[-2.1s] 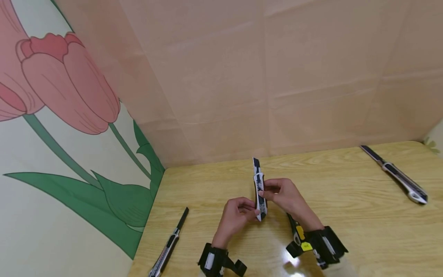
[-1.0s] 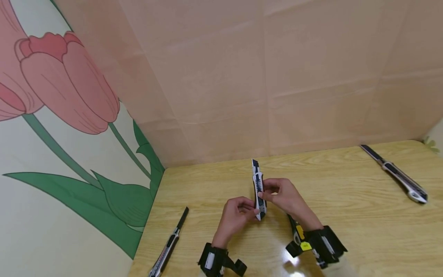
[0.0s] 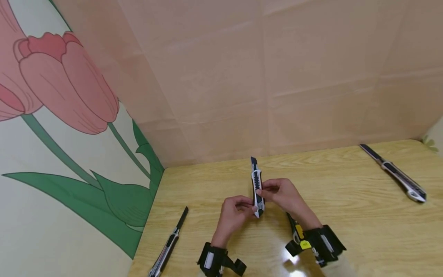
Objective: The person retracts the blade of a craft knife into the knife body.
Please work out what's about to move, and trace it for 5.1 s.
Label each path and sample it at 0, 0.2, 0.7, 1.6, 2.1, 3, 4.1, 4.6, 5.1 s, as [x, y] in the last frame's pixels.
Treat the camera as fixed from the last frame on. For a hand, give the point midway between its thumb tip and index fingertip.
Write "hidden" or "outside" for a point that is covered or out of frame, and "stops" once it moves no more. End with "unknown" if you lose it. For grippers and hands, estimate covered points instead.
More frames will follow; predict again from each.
silver and black craft knife: [258, 190] [257, 190] [257, 190] [256, 191] [256, 191] [256, 192] [270, 217] [272, 221] [272, 221]
left hand: [267, 205] [267, 205] [267, 205] [267, 206] [267, 206] [267, 208] [281, 235] stops
right hand: [269, 189] [269, 190] [269, 191] [268, 193] [268, 193] [269, 196] [282, 203] stops

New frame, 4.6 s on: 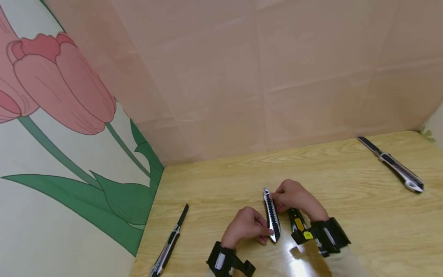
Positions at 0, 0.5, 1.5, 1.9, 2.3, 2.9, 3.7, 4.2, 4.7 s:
silver and black craft knife: [169, 245] [169, 245] [172, 244] [173, 243] [172, 244] [188, 225] [232, 207] [236, 203] [250, 194]
left hand: [283, 232] [281, 232] [212, 215] [185, 232] [185, 240] [202, 217] [245, 198] [249, 196] [260, 202]
right hand: [283, 199] [284, 198] [273, 187] [264, 189] [255, 191] [255, 192] [247, 193] [248, 190] [259, 177]

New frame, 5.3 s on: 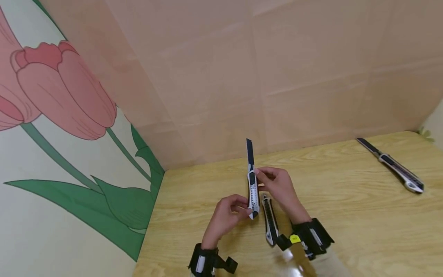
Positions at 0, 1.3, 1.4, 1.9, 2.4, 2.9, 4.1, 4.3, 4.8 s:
right hand: [266, 171] [260, 177] [260, 176] [261, 178] [262, 179] [261, 180] [261, 182] stops

